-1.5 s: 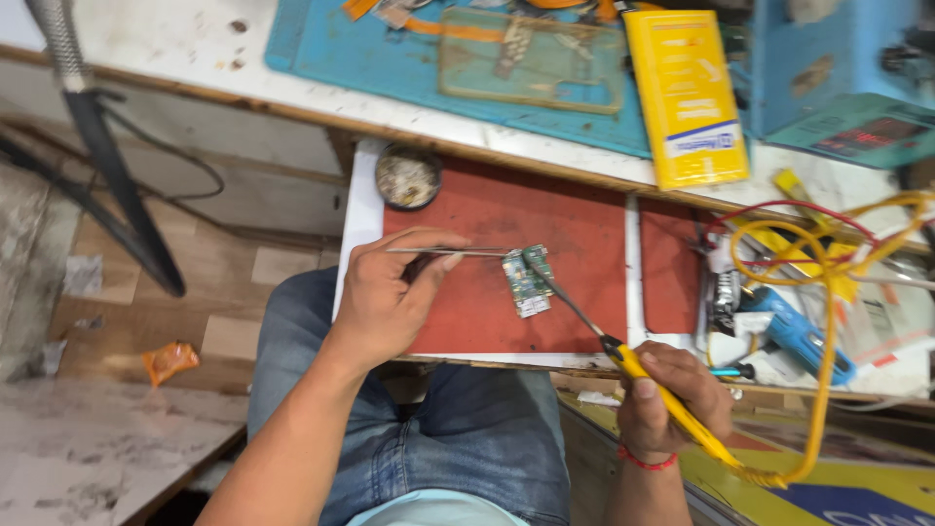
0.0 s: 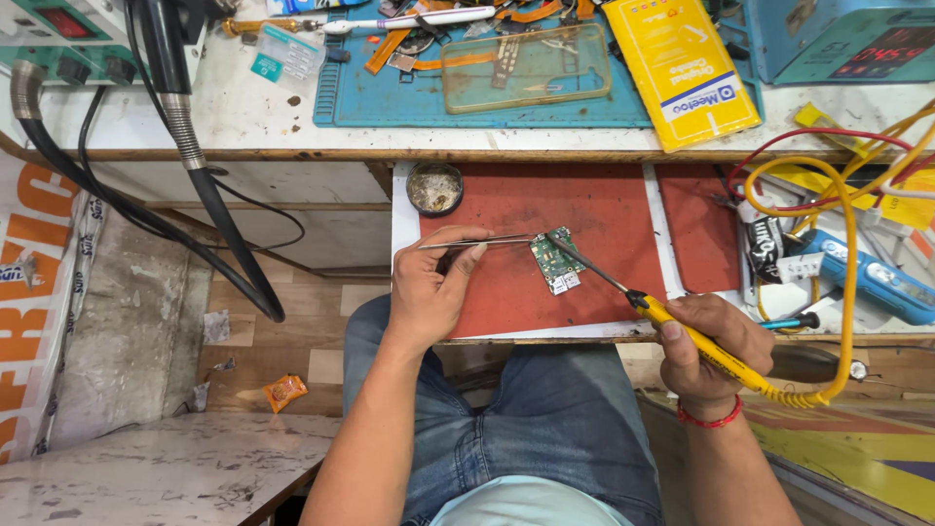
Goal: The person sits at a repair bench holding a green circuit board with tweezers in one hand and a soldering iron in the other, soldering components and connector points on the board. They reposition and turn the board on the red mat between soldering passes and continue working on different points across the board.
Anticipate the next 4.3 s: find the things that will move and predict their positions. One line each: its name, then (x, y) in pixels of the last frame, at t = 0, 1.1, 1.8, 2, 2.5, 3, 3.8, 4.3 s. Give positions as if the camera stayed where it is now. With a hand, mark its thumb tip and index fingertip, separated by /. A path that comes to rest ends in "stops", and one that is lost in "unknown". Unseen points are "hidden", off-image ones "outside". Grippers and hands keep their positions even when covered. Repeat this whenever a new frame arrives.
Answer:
yellow soldering iron: (653, 310) (669, 328) (675, 335) (665, 335) (663, 334) (665, 334) stops
right hand: (673, 314)/(679, 308) (693, 340)/(701, 327) (697, 352)/(705, 335) (689, 350)/(696, 335) (681, 344)/(687, 332) (684, 344)/(690, 334) stops

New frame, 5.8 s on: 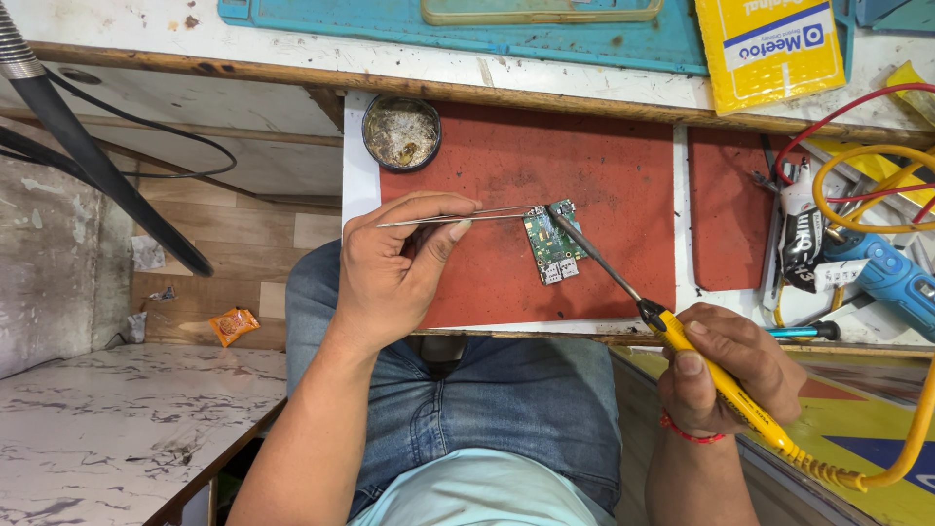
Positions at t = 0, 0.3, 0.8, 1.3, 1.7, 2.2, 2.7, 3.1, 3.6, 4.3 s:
yellow soldering iron: (671, 327) (668, 327) (669, 327) (668, 327) (666, 327) (669, 326) (667, 328) (698, 342) (677, 344) (668, 338)
right hand: (694, 351)/(699, 330) (690, 349)/(694, 331) (693, 351)/(696, 332) (692, 350)/(696, 332) (691, 350)/(697, 332) (693, 349)/(697, 330) (691, 351)/(695, 332) (726, 370)/(733, 348) (706, 369)/(715, 349) (693, 360)/(701, 343)

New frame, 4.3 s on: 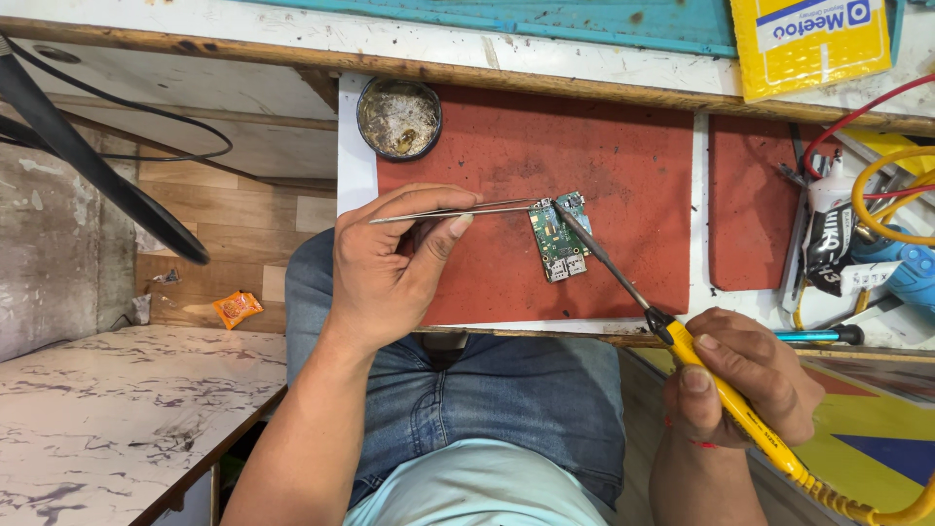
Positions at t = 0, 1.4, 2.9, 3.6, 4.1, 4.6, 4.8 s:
yellow soldering iron: (678, 338) (679, 340) (681, 342) (684, 345) (725, 349) (711, 303) (693, 290)
metal tweezers: (453, 212) (451, 213) (452, 214) (453, 214) (448, 214) (435, 204) (434, 193)
left hand: (465, 220)/(468, 199) (465, 219)/(466, 199) (463, 220)/(468, 199) (466, 221)/(468, 200) (458, 220)/(461, 199) (445, 211)/(444, 191) (445, 201)/(445, 184)
right hand: (704, 362)/(713, 344) (704, 367)/(717, 347) (706, 370)/(719, 348) (708, 373)/(720, 353) (756, 382)/(771, 362) (748, 333)/(752, 306) (723, 308)/(719, 286)

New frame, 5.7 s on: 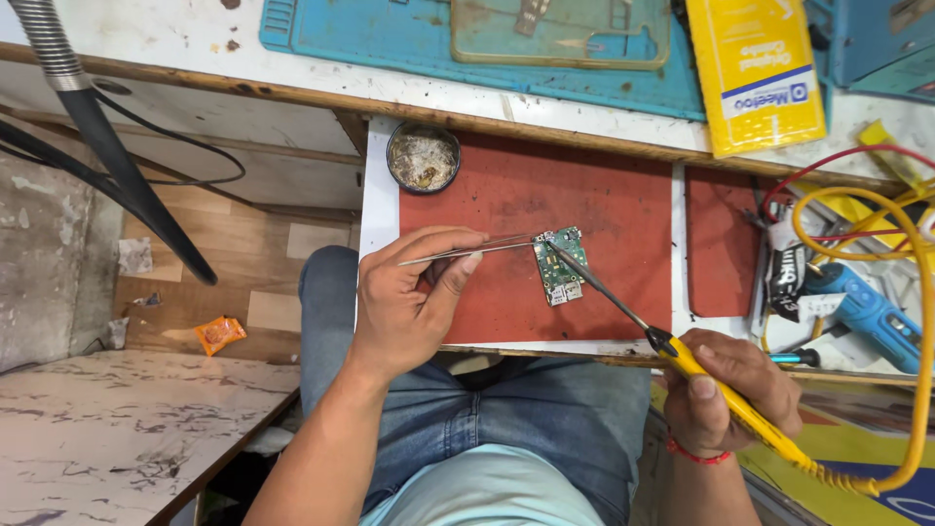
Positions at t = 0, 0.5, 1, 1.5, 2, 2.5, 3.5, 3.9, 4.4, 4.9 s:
yellow soldering iron: (679, 355) (677, 364) (675, 360) (671, 361) (692, 341) (680, 353) (682, 363) (715, 350) (701, 338) (679, 341)
left hand: (474, 257)/(477, 237) (478, 267)/(484, 248) (480, 264)/(483, 245) (479, 263)/(485, 243) (480, 255)/(486, 233) (479, 257)/(488, 236) (486, 259)/(495, 235) (486, 255)/(492, 228) stops
right hand: (706, 375)/(706, 351) (710, 389)/(710, 368) (704, 384)/(707, 364) (699, 384)/(704, 365) (726, 373)/(734, 351) (712, 379)/(718, 361) (711, 387)/(722, 371) (758, 375)/(761, 357) (736, 362)/(740, 345) (710, 362)/(714, 347)

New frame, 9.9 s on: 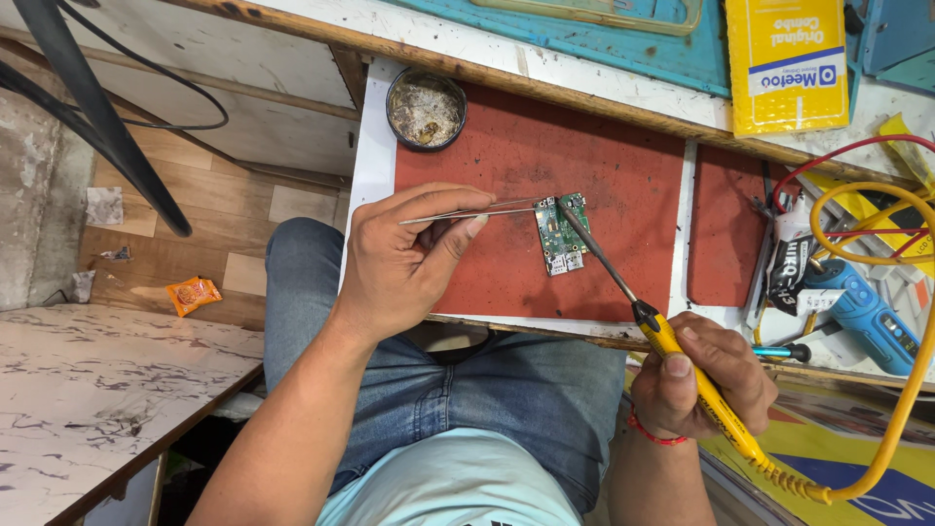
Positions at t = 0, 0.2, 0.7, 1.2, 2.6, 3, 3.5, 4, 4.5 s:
yellow soldering iron: (660, 332) (656, 329) (657, 331) (662, 336) (655, 335) (652, 336) (667, 340) (661, 313) (643, 299)
metal tweezers: (469, 213) (470, 214) (471, 213) (461, 211) (467, 210) (467, 211) (466, 211) (467, 203) (468, 193)
left hand: (477, 223)/(485, 198) (476, 224)/(487, 198) (476, 224)/(487, 198) (471, 218)/(478, 194) (474, 219)/(485, 199) (473, 218)/(484, 198) (474, 219)/(482, 199) (473, 210)/(477, 190) (474, 202)/(479, 185)
right hand: (688, 357)/(692, 340) (684, 356)/(690, 340) (683, 356)/(691, 340) (688, 363)/(690, 345) (679, 361)/(685, 342) (679, 364)/(684, 344) (699, 365)/(705, 350) (688, 340)/(695, 314) (666, 310)/(667, 301)

